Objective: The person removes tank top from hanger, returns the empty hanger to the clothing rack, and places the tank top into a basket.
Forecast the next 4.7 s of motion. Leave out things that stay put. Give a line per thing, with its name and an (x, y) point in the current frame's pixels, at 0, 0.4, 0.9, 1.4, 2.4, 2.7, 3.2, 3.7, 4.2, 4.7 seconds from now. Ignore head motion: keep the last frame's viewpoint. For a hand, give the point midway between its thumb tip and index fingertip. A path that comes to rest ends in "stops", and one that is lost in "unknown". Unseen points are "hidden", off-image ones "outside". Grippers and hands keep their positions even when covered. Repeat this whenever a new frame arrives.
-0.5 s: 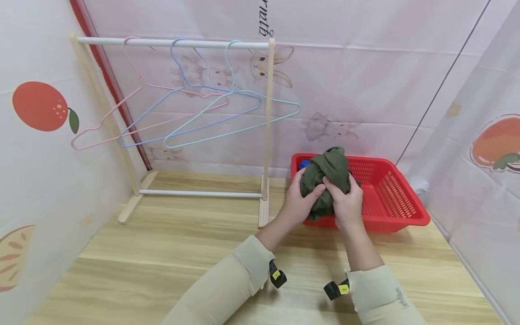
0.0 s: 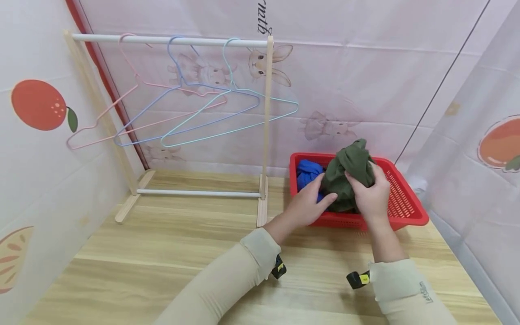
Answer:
olive green tank top: (348, 176) (376, 166) (371, 172) (366, 180) (364, 190) stops
left hand: (327, 183) (332, 199) (332, 199) (346, 199) (349, 201) (349, 201) (348, 202) (348, 198) (344, 185) unknown
right hand: (349, 164) (371, 159) (366, 166) (357, 170) (352, 179) stops

